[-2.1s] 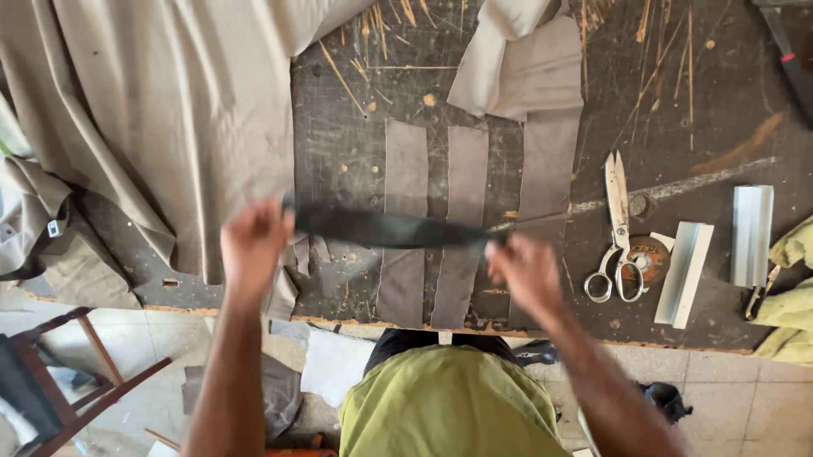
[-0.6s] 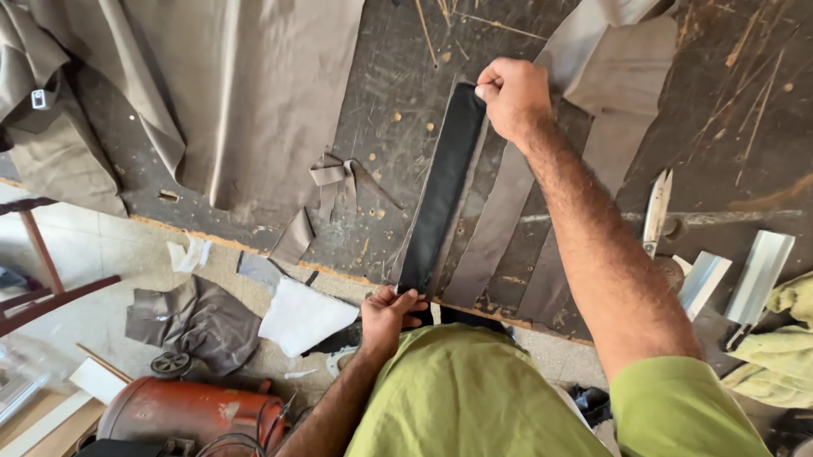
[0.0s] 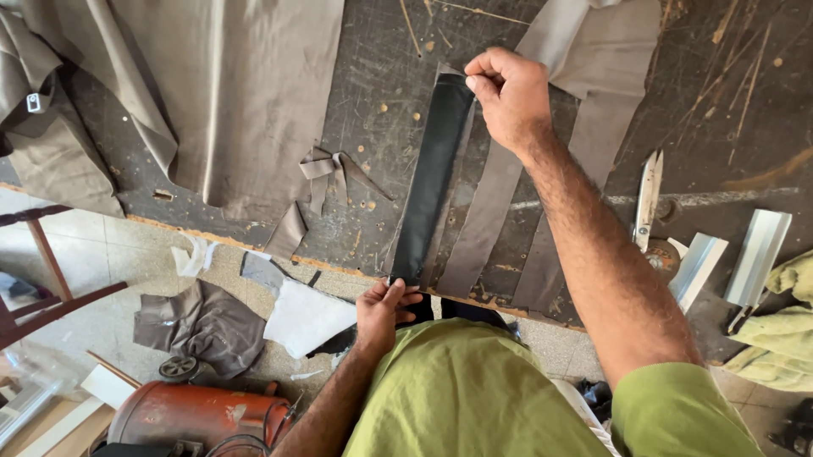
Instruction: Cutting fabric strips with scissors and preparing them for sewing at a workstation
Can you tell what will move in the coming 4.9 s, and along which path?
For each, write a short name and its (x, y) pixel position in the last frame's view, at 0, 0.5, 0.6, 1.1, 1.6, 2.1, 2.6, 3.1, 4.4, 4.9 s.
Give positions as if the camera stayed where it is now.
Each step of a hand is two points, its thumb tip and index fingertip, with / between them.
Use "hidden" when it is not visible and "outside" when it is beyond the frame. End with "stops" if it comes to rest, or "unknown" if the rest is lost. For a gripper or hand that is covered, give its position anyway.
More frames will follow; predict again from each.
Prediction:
black strip: (431, 180) (367, 153) (365, 147) (365, 147) (365, 147) (365, 147) hidden hidden hidden hidden
grey-brown fabric strip: (452, 190) (452, 190) (452, 190) (452, 190) (386, 266) (84, 424) outside outside hidden hidden
grey-brown fabric strip: (486, 209) (486, 209) (486, 209) (486, 209) (441, 213) (215, 338) (7, 339) outside hidden hidden
left hand: (401, 282)/(401, 291) (351, 255)/(357, 260) (361, 259)/(363, 264) (437, 251)/(401, 220) (415, 299)/(420, 282) (187, 388)/(181, 352) outside outside unknown
right hand: (471, 78)/(469, 77) (479, 73)/(487, 39) (502, 91)/(504, 80) (467, 235)/(506, 209) (426, 254)/(434, 229) (232, 310)/(231, 288) (20, 328)/(22, 311) outside unknown

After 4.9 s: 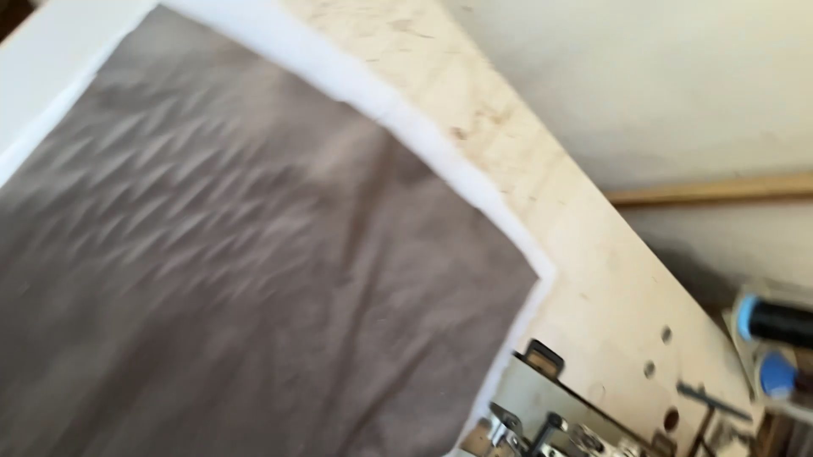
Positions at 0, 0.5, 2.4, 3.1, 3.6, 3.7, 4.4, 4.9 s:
grey-brown fabric strip: hidden hidden outside (437, 324) (445, 357) (447, 362) (445, 303) (420, 376)
grey-brown fabric panel: (229, 292) (229, 292) (283, 270) (283, 283) (292, 313) (289, 307) (286, 319) (317, 304)

